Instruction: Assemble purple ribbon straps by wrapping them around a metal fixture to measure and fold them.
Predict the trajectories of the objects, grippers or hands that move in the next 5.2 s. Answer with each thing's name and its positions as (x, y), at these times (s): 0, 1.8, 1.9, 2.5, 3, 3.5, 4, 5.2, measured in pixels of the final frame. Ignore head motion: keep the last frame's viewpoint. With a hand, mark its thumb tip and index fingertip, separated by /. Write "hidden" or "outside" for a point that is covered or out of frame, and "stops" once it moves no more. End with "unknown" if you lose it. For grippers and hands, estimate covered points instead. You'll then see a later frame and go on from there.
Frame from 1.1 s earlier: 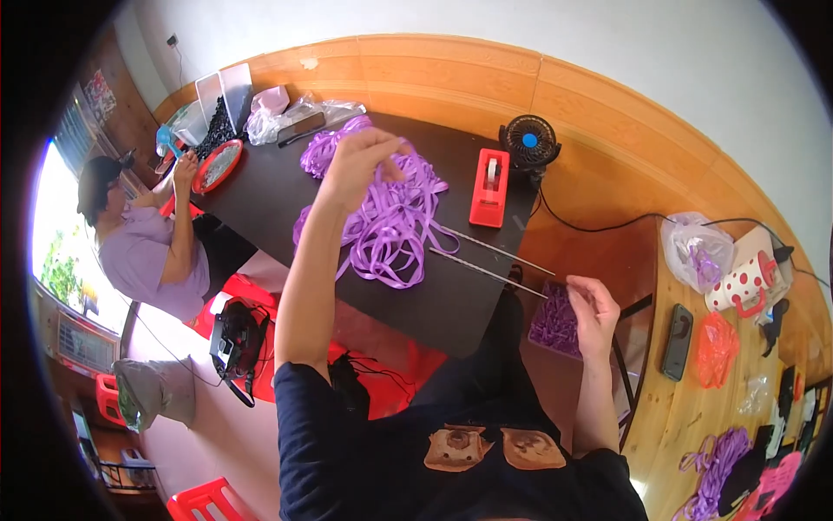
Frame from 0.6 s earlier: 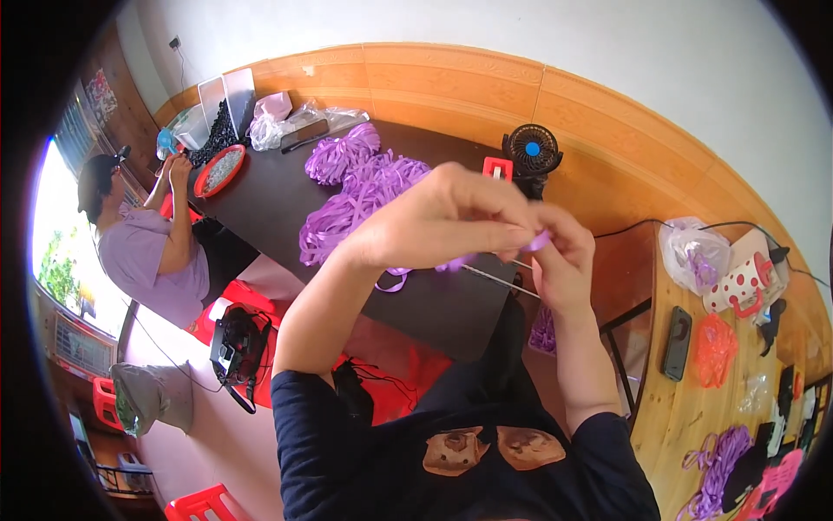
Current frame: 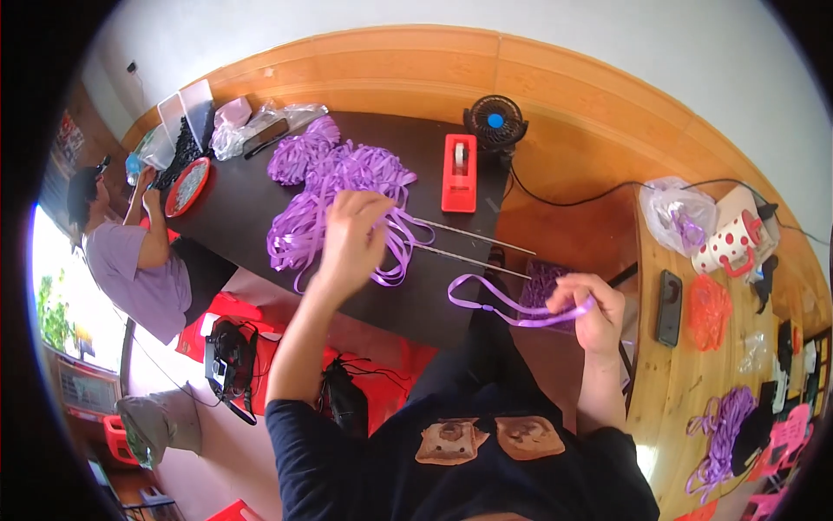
purple ribbon strap: (514, 310) (525, 343) (522, 343) (525, 315) (508, 297) (536, 318) (529, 276) (503, 300)
left hand: (380, 229)/(391, 205) (547, 332)/(553, 331) (550, 333)/(556, 331) (540, 361)/(558, 341) (515, 269)/(524, 245) (536, 333)/(547, 315) (520, 299)/(524, 293) (499, 356)/(504, 352)
right hand: (574, 290)/(561, 282) (541, 315)/(541, 310) (541, 313)/(541, 309) (526, 305)/(526, 303) (510, 348)/(510, 346) (534, 310)/(537, 295) (541, 257)/(542, 247) (492, 321)/(491, 320)

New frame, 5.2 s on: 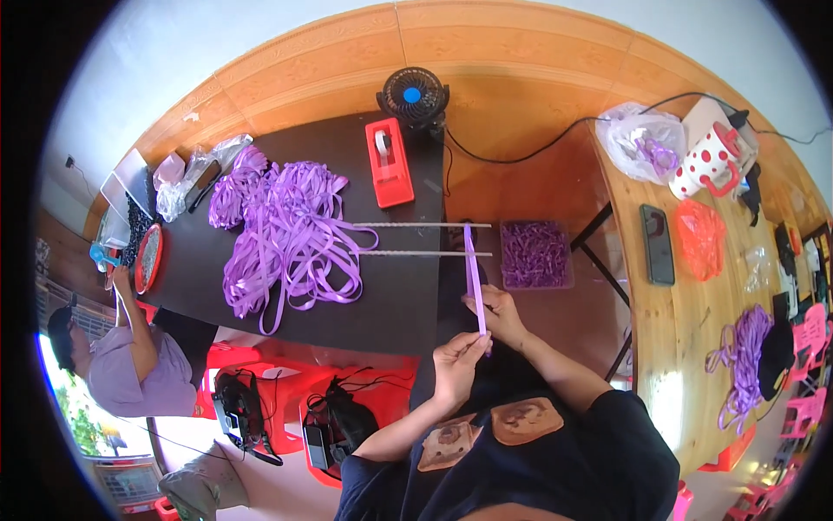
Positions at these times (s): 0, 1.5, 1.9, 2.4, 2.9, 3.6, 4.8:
purple ribbon strap: (475, 280) (472, 310) (471, 302) (472, 216) (470, 214) (474, 257) (472, 275)
left hand: (484, 340)/(489, 334) (473, 369)/(475, 366) (473, 373)/(475, 369) (486, 314)/(491, 304) (475, 251)/(467, 232) (474, 289)/(481, 287) (465, 324)/(477, 319)
right hand: (470, 303)/(469, 302) (485, 304)/(480, 294) (476, 327)/(473, 316) (479, 184)/(474, 185) (466, 208)/(465, 212) (496, 287)/(493, 288) (473, 315)/(468, 301)

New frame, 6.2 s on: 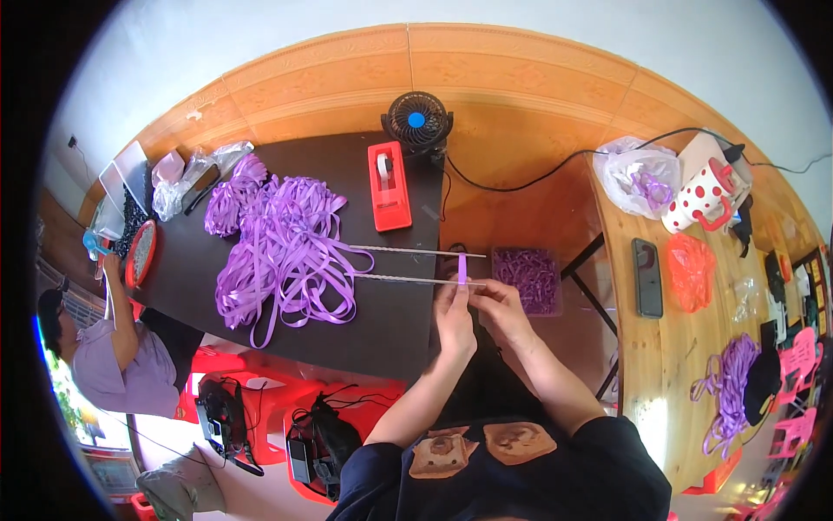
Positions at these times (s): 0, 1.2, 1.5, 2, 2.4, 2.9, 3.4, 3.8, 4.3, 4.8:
piece of clear tape: hidden hidden hidden hidden hidden hidden (390, 175) (395, 208) (431, 213) (463, 262)
left hand: (461, 285)/(466, 277) (445, 281)/(460, 286) (435, 274)/(463, 286) (434, 278)/(466, 288) (427, 272)/(473, 283) (419, 269)/(473, 284) (427, 268)/(477, 283) stops
right hand: (475, 294)/(468, 286) (461, 297)/(455, 303) (458, 295)/(453, 303) (458, 299)/(455, 305) (487, 293)/(481, 301) (393, 185)/(400, 197) (390, 183)/(393, 189) (395, 215)/(398, 222) (432, 225)/(440, 227) (472, 274)/(475, 277)

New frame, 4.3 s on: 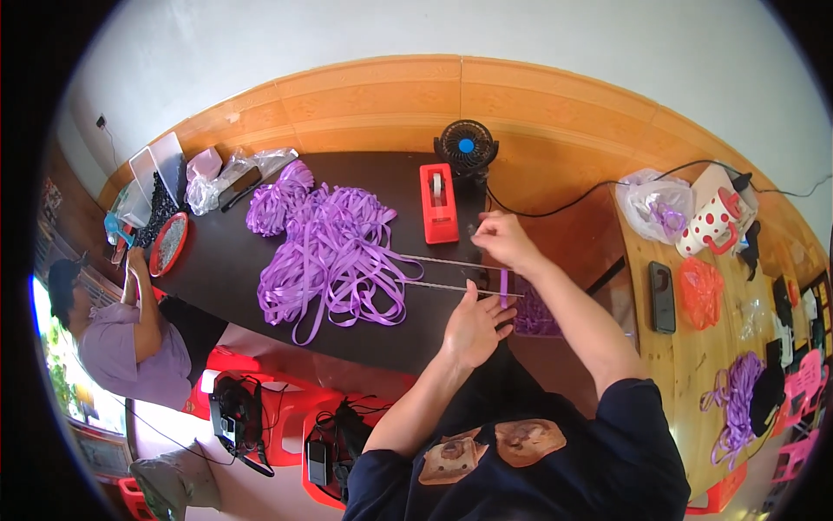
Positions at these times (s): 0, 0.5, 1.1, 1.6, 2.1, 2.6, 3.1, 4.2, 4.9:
piece of clear tape: (472, 232) (500, 278) (498, 282) (499, 283) (501, 285) (499, 288) hidden hidden hidden
right hand: (473, 243)/(479, 245) (507, 288)/(510, 291) (502, 287)/(510, 289) (498, 289)/(503, 285) (522, 276)/(509, 290) (508, 297)/(500, 295) (490, 292)/(480, 292) (520, 261)/(496, 257) (500, 285)/(490, 257)

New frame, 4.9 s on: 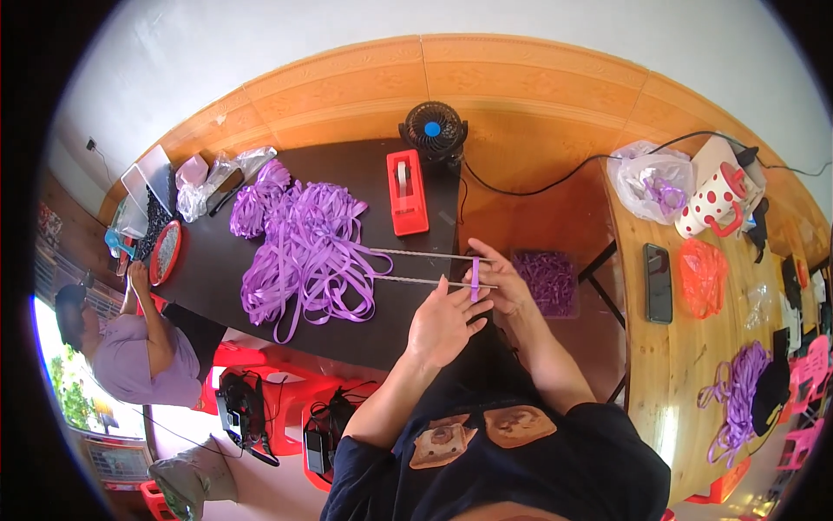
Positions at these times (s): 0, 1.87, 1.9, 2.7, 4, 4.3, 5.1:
purple ribbon strap: hidden (353, 294) (354, 295) (347, 309) (220, 128) (217, 120) (486, 329)
left hand: (441, 279)/(483, 284) (399, 329)/(396, 327) (398, 332)/(395, 330) (362, 350)/(356, 345) (193, 26)/(210, 24) (181, 11)/(193, 12) (464, 278)/(467, 276)
right hand: (480, 273)/(472, 243) (478, 308)/(472, 301) (463, 310)/(457, 303) (338, 213)/(336, 211) (374, 229)/(359, 207) (308, 233)/(316, 173) (570, 294)/(562, 240)

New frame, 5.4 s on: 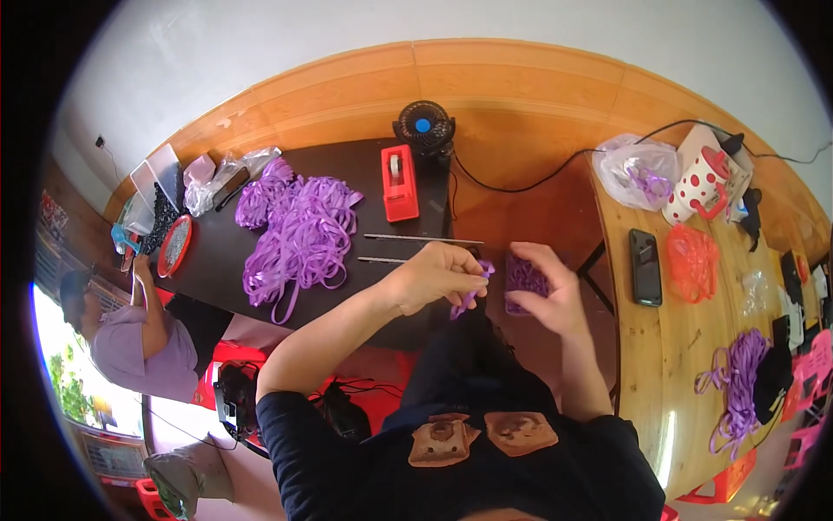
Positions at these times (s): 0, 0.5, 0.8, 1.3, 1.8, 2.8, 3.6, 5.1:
purple ribbon strap: (474, 287) (494, 311) (493, 294) (469, 259) (471, 270) (461, 313) (462, 322) (462, 313)
left hand: (483, 283)/(482, 284) (495, 315)/(499, 314) (495, 296)/(499, 294) (468, 276)/(470, 269) (473, 290)/(477, 286) (458, 367)/(462, 360) (459, 380)/(456, 375) (458, 354)/(460, 348)
right hand: (518, 292)/(521, 253) (514, 282)/(504, 270) (506, 257)/(498, 245) (479, 236)/(469, 225) (467, 262)/(462, 257) (454, 382)/(454, 385) (451, 404)/(455, 404) (469, 325)/(461, 311)

